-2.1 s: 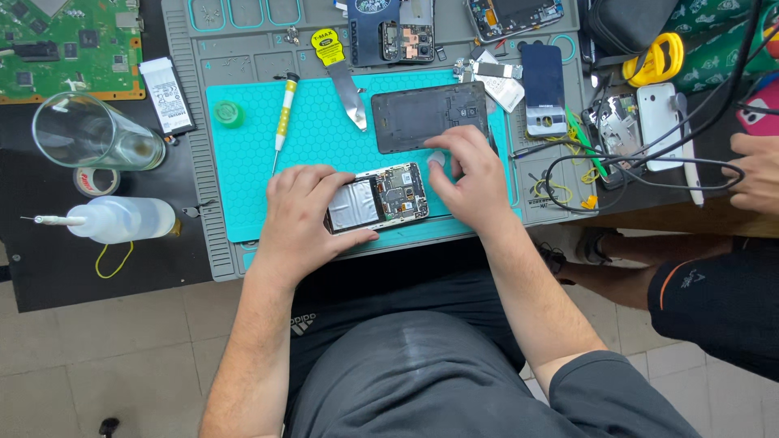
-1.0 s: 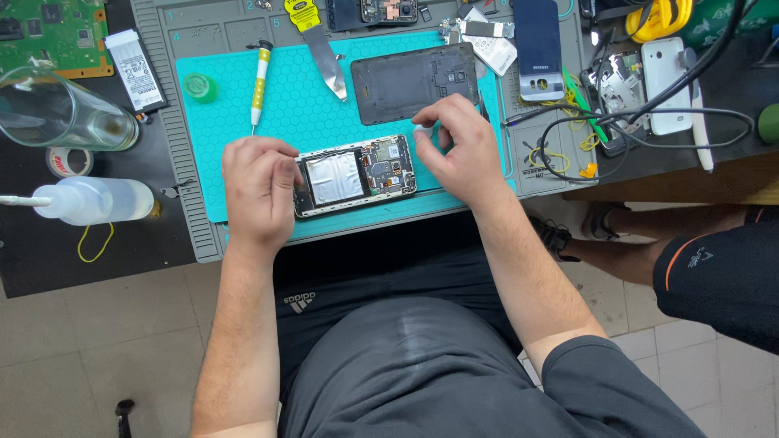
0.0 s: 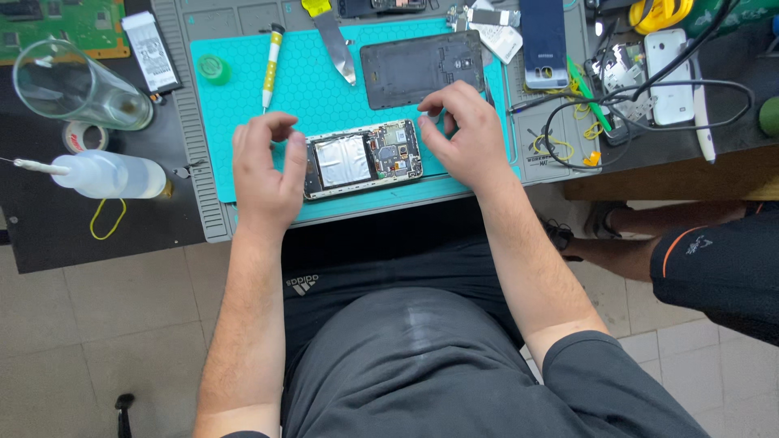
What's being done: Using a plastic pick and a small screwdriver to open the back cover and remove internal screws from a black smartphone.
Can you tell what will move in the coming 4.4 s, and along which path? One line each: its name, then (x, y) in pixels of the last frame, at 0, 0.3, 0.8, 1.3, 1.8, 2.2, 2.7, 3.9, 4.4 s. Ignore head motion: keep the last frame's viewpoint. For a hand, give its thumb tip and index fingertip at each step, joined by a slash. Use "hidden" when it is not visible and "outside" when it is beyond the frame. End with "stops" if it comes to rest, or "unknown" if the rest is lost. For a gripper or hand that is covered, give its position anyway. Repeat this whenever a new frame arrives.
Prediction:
black tweezers: (489, 92) (489, 92) (489, 92) (489, 92) (489, 92) (489, 92) (489, 92) (489, 92) (487, 116)
left hand: (295, 137)/(294, 124) (328, 142)/(317, 134) (363, 141)/(361, 138) (359, 137)/(361, 138) (361, 131)/(360, 134) (362, 123)/(357, 128) (360, 151)/(353, 127) (370, 191)/(348, 145) (372, 190)/(351, 137)
right hand: (422, 118)/(421, 110) (423, 119)/(422, 113) (422, 119)/(422, 113) (422, 119)/(422, 116) (424, 119)/(422, 116) (423, 120)/(420, 117) (422, 121)/(422, 115) (408, 136)/(412, 133) (495, 125)/(490, 107)

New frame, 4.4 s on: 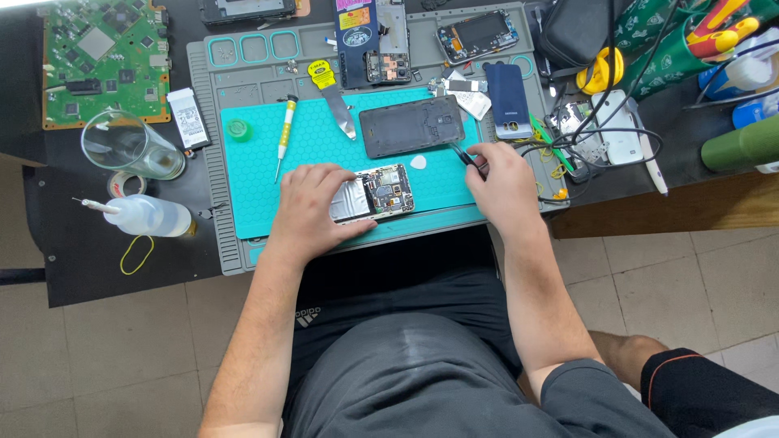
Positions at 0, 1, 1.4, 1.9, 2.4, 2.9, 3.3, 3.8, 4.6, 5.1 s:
black tweezers: (467, 161) (383, 187) (377, 184) (378, 187) (381, 185) (381, 186) (377, 184) (376, 184) (411, 176) (408, 176)
left hand: (371, 224)/(353, 180) (381, 222)/(356, 177) (381, 221)/(356, 178) (383, 220)/(356, 180) (383, 218)/(355, 178) (383, 215)/(355, 179) (382, 214)/(355, 179) (383, 215)/(355, 178) (389, 218)/(370, 176) (389, 219)/(361, 184)
right hand: (475, 167)/(470, 154) (382, 195)/(386, 190) (380, 188)/(386, 189) (376, 193)/(381, 185) (379, 188)/(384, 181) (380, 192)/(382, 183) (382, 194)/(383, 184) (382, 193)/(383, 184) (405, 177)/(406, 171) (400, 178)/(404, 172)

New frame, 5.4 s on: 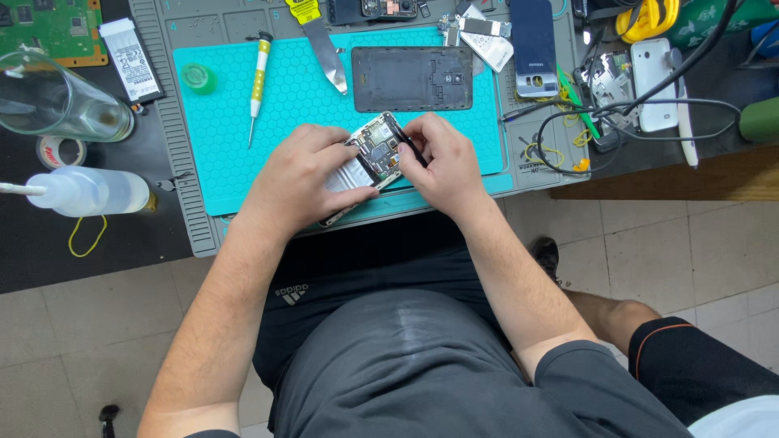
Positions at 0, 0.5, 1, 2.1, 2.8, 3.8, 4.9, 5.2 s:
black tweezers: (413, 146) (393, 161) (379, 160) (379, 161) (385, 158) (393, 171) (391, 163) (421, 182)
left hand: (374, 189)/(356, 155) (374, 188)/(359, 141) (373, 190)/(355, 137) (376, 188)/(350, 135) (375, 189)/(352, 136) (377, 199)/(340, 138) (376, 195)/(337, 156) (380, 197)/(339, 149)
right hand: (400, 144)/(405, 137) (388, 168)/(386, 154) (381, 172)/(379, 154) (376, 172)/(375, 154) (381, 167)/(382, 145) (382, 173)/(382, 164) (382, 165)/(390, 156) (409, 180)/(410, 170)

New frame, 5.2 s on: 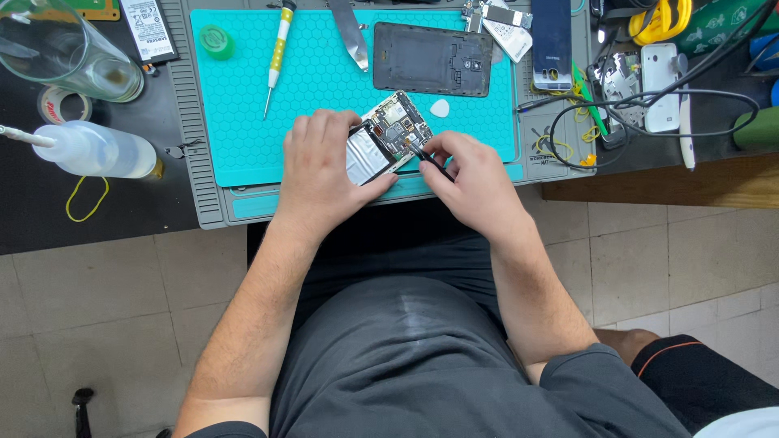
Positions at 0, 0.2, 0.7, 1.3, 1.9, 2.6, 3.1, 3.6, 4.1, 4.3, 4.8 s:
black tweezers: (436, 165) (420, 168) (412, 167) (413, 165) (411, 164) (415, 166) stops
left hand: (393, 178)/(357, 126) (393, 181)/(358, 126) (393, 179)/(359, 125) (392, 180)/(359, 126) (394, 180)/(358, 126) (395, 177)/(387, 151) stops
right hand: (424, 163)/(425, 153) (414, 171)/(417, 163) (410, 170)/(412, 168) (411, 170)/(412, 168) (413, 169)/(412, 164) (414, 174)/(416, 169) (416, 168)/(415, 165) (412, 172)/(414, 170) stops

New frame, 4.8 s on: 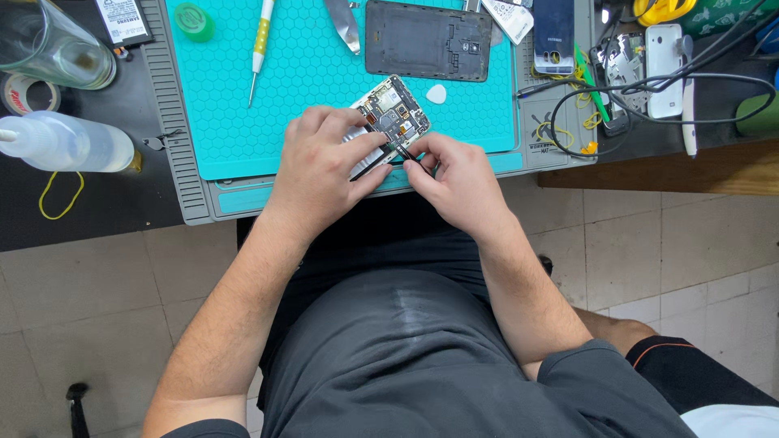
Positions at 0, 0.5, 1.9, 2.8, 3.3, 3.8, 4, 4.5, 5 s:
black tweezers: (411, 158) (418, 166) (433, 151) (422, 144) (415, 150) (412, 150) (414, 149) (427, 161) (428, 156)
left hand: (388, 164)/(381, 142) (388, 168)/(374, 135) (389, 165)/(380, 144) (382, 171)/(389, 135) (393, 166)/(387, 110) stops
right hand: (408, 165)/(409, 160) (405, 160)/(406, 155) (423, 153)/(429, 147) (424, 153)/(424, 147) (418, 164)/(419, 156) (416, 157)/(413, 153) (416, 156)/(414, 153) (421, 161)/(422, 156) (420, 157)/(422, 152)

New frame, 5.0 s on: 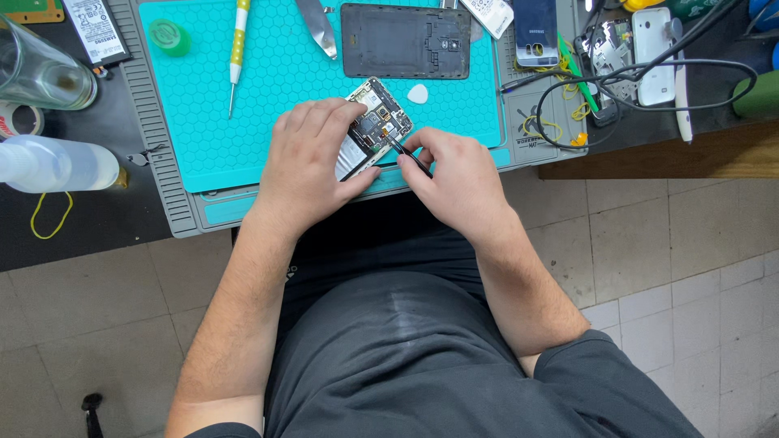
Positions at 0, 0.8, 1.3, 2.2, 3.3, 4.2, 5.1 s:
opened smartphone with exposed battery and board: (357, 139) (356, 137) (356, 137) (364, 162) stops
black tweezers: (410, 157) (412, 148) (419, 147) (420, 124) (426, 138) (429, 137) (419, 134)
left hand: (375, 169)/(363, 111) (375, 167)/(362, 111) (376, 169)/(357, 104) (378, 194)/(366, 127) (372, 199)/(372, 134) stops
right hand: (402, 158)/(405, 153) (405, 150)/(405, 144) (415, 151)/(415, 146) (416, 124)/(406, 117) (419, 139)/(420, 137) stops

